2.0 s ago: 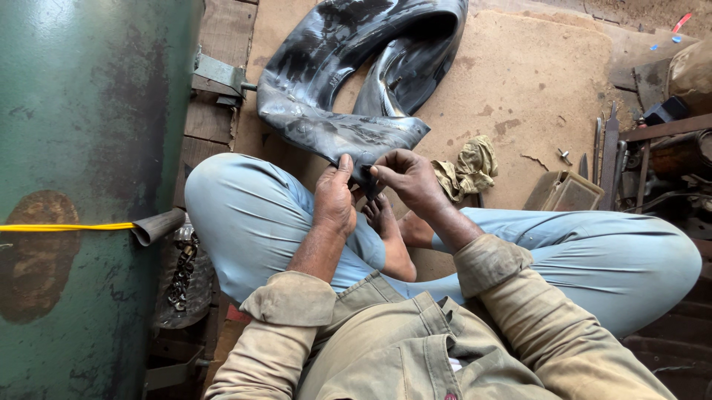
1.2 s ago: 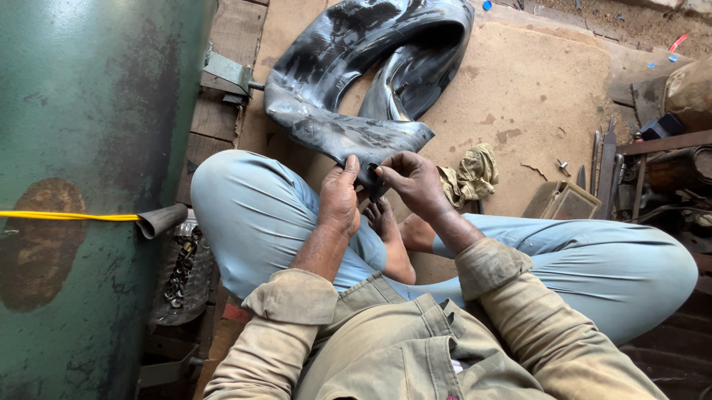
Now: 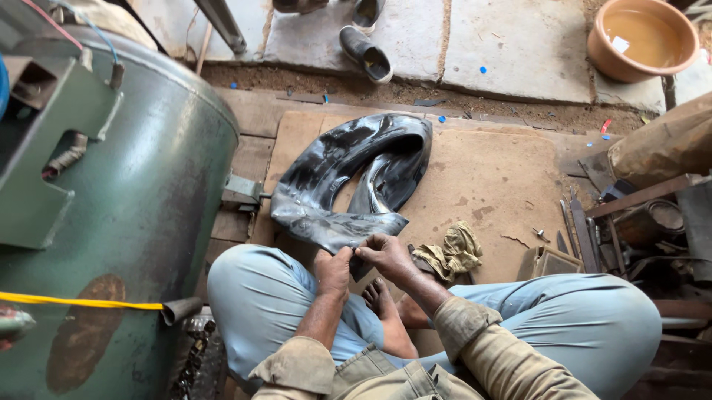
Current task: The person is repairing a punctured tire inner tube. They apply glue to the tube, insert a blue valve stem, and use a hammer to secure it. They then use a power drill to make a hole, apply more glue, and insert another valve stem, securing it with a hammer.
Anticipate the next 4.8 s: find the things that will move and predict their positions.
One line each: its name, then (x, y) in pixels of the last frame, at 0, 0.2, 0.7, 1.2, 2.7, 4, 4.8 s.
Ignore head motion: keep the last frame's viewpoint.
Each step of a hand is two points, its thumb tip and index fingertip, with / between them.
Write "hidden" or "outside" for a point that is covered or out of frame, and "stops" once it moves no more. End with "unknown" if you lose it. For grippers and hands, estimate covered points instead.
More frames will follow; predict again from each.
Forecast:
black rubber inner tube: (347, 178) (351, 179) (356, 180) (353, 185) (398, 188) (381, 203) (381, 198)
flat metal file: (568, 228) (568, 228) (568, 228) (568, 228) (568, 228) (446, 212) (416, 219)
small blue patch backing film: hidden hidden hidden (372, 247) (369, 210) stops
left hand: (349, 249)/(349, 243) (345, 244)/(349, 241) (335, 242)/(345, 240) (340, 241)/(349, 239) (396, 239)/(402, 255) (400, 279)/(393, 247) (400, 269)/(393, 251)
right hand: (359, 250)/(360, 252) (359, 250)/(362, 252) (363, 252)/(365, 253) (383, 242)/(380, 244) (511, 191)/(522, 181) (435, 173)/(430, 189) (390, 204)/(390, 215)

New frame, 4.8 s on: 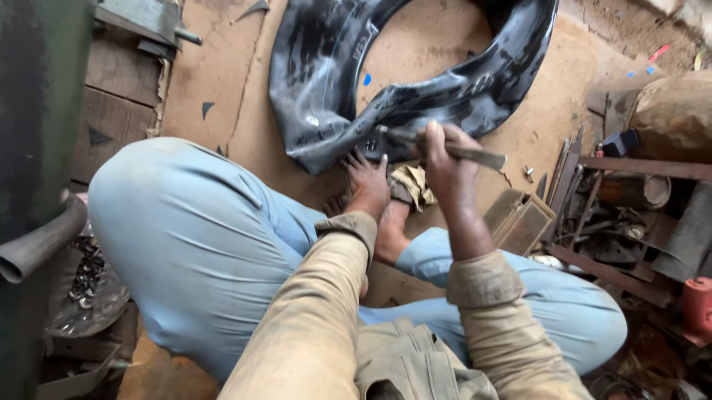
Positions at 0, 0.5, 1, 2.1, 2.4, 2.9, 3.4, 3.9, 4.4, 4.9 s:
black rubber inner tube: (395, 78) (399, 70) (399, 84) (394, 85) (397, 85) (394, 73) (395, 87) (399, 88) (395, 85) (421, 93)
flat metal file: (443, 147) (437, 139) (429, 155) (426, 164) (426, 161) (427, 154) (418, 158) (416, 163) (425, 163) (440, 168)
left hand: (387, 182)/(385, 155) (387, 176)/(385, 150) (394, 160)/(376, 138) (386, 168)/(366, 149) (387, 163)/(355, 150) (388, 167)/(382, 150) (386, 167)/(369, 146) (384, 174)/(378, 154) (385, 170)/(377, 155) (409, 171)/(371, 152)
right hand: (429, 130)/(420, 141) (418, 133)/(417, 140) (417, 135)/(417, 139) (397, 144)/(399, 147) (401, 144)/(397, 149) (409, 139)/(403, 141) (405, 138)/(400, 150) (406, 140)/(402, 149) (413, 143)/(409, 151) (453, 158)/(453, 164)

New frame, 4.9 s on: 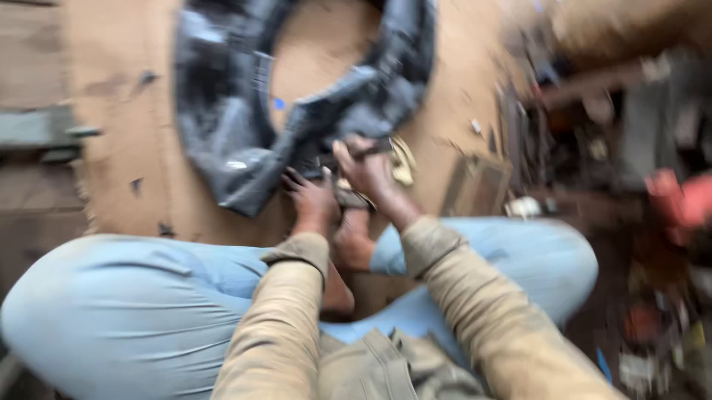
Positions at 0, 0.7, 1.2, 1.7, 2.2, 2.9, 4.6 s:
black rubber inner tube: (300, 94) (277, 90) (272, 93) (277, 84) stops
flat metal file: (356, 152) (542, 123) hidden hidden hidden hidden hidden
crumpled khaki rag: (392, 167) (392, 167) (392, 167) (392, 167) (371, 179) (398, 180) outside
small metal valve stem: (476, 128) (476, 128) (471, 125) (409, 140) (325, 161) (330, 152) outside
left hand: (328, 168)/(286, 167) (327, 192)/(316, 168) (349, 155)/(339, 152) (343, 118)/(363, 137) (328, 136)/(341, 144) (285, 122)/(356, 134) outside
right hand: (339, 146)/(344, 151) (522, 145)/(533, 143) (479, 129)/(482, 127) (394, 131)/(394, 128) (383, 171)/(391, 160) (433, 146)/(426, 134) (206, 216)/(212, 210)

